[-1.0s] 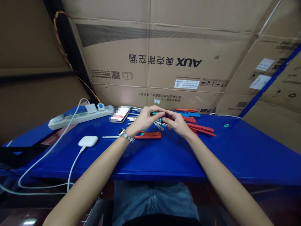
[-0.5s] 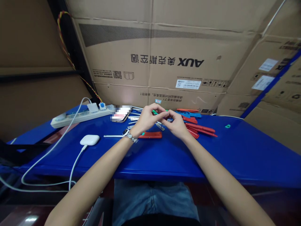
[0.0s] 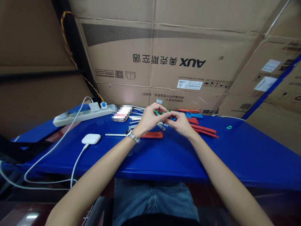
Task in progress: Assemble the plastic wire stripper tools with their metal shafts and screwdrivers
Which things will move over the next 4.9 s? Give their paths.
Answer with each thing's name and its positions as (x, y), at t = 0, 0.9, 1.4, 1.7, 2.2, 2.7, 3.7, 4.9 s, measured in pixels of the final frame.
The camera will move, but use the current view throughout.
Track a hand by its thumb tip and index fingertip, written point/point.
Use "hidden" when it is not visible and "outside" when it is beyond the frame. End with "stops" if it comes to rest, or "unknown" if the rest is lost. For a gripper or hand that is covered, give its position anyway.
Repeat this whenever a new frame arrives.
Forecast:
orange plastic tool with metal shaft: (148, 135) (153, 133) stops
left hand: (170, 113)/(167, 113) (158, 138)/(160, 134) (161, 138)/(159, 135) stops
right hand: (161, 119)/(164, 120) (161, 120)/(168, 120) (165, 113)/(161, 107) (165, 113)/(164, 114) (168, 110)/(163, 113) (163, 112)/(170, 115) (159, 114)/(167, 115) (160, 113)/(169, 115)

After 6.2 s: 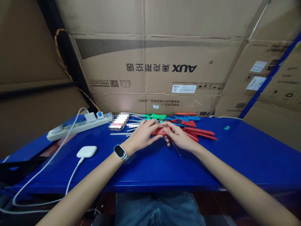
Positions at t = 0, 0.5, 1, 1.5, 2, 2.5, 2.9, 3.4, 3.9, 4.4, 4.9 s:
orange plastic tool with metal shaft: (157, 132) (159, 112) (154, 112) stops
red plastic handle shell half: hidden hidden hidden hidden hidden hidden hidden (177, 126) (178, 121) (149, 136) (151, 137)
red plastic handle shell half: hidden hidden hidden hidden hidden hidden hidden (177, 128) (177, 123) (149, 138) (152, 141)
left hand: (162, 136)/(165, 128) (157, 132)/(158, 124) (151, 124)/(151, 121) (150, 127)/(151, 123) (150, 126)/(150, 123) (185, 128)/(186, 126) (186, 129)/(187, 126) (176, 126)/(177, 125) (172, 122)/(174, 122) (145, 139)/(143, 142) (149, 139)/(147, 140)
right hand: (162, 129)/(159, 128) (167, 109)/(167, 111) (159, 110)/(162, 109) (163, 122)/(164, 122) (177, 124)/(172, 122) (197, 134)/(192, 127) (194, 131)/(187, 125) (182, 130)/(176, 124) (186, 125)/(181, 121) (157, 136)/(153, 135) (160, 138)/(156, 138)

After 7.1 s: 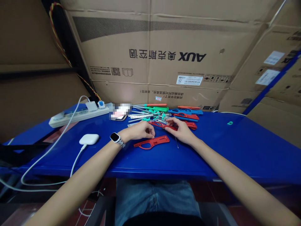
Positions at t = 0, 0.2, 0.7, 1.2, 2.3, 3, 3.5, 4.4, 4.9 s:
red plastic handle shell half: (165, 126) (165, 125) (165, 129) (164, 126) hidden (168, 135) stops
metal shaft with wired inner part: hidden hidden hidden hidden (139, 125) (139, 125) (139, 125) (151, 116) (151, 115)
left hand: (153, 138)/(154, 138) (154, 138)/(154, 138) (152, 137)/(153, 139) (148, 126)/(147, 128) (146, 117)/(147, 116) (149, 108)/(151, 107) (148, 107)/(153, 104) (155, 117)/(154, 117) (156, 116)/(156, 115)
right hand: (166, 128)/(166, 122) (165, 128)/(165, 122) (164, 131)/(164, 127) (165, 127)/(165, 124) (162, 116)/(164, 116) (159, 111)/(158, 109) (161, 108)/(158, 107) (157, 115)/(156, 117) (156, 115)/(157, 116)

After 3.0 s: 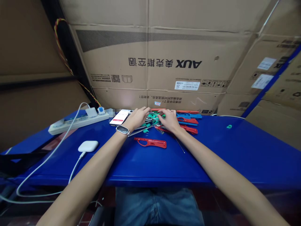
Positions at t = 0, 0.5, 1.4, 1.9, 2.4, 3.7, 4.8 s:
metal shaft with wired inner part: (138, 131) (138, 131) (150, 122) (150, 121) (150, 121) (151, 119) (149, 123)
left hand: (148, 114)/(150, 113) (147, 113)/(152, 109) (154, 122)/(153, 122) (155, 122)/(155, 120) (153, 123)/(154, 122) (153, 120)/(153, 121) (145, 123)/(148, 125)
right hand: (158, 116)/(157, 114) (160, 113)/(157, 112) (156, 120)/(155, 122) (155, 121)/(156, 122) (156, 122)/(156, 122) (159, 121)/(157, 120) (160, 125)/(157, 121)

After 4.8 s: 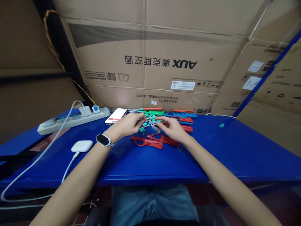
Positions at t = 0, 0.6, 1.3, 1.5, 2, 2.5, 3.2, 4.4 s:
metal shaft with wired inner part: (147, 122) (142, 133) (117, 141) (116, 142) (112, 144) (114, 144) (112, 148) (111, 147)
left hand: (143, 122)/(145, 124) (137, 132)/(138, 134) (149, 145)/(148, 147) (147, 144)/(148, 146) (145, 144)/(146, 146) (148, 145)/(151, 143) (149, 142)/(147, 142) (147, 138)/(145, 139)
right hand: (157, 124)/(154, 120) (150, 137)/(150, 136) (152, 139)/(150, 138) (153, 140)/(151, 140) (151, 141)/(149, 141) (152, 141)/(150, 141) (152, 139)/(151, 140) (151, 136)/(151, 135)

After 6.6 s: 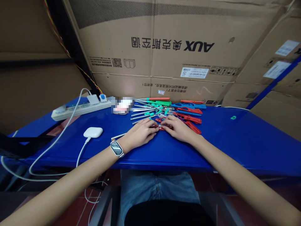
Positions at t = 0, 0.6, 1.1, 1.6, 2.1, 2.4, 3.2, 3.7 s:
red plastic handle shell half: (160, 129) (160, 129) (160, 129) (160, 129) (160, 129) (155, 130) stops
metal shaft with wired inner part: (121, 136) (122, 133) (122, 133) (122, 134) (152, 127) stops
left hand: (157, 133)/(160, 132) (157, 133)/(160, 132) (157, 133)/(160, 127) (158, 133)/(160, 130) (150, 128)/(152, 129) (150, 129)/(152, 129) (145, 129)/(149, 129) (148, 127)/(150, 128)
right hand: (163, 127)/(160, 126) (164, 127)/(161, 128) (164, 127)/(161, 128) (164, 128)/(160, 129) (167, 128)/(161, 127) (155, 128)/(154, 127) (157, 126)/(156, 129) (160, 126)/(157, 129)

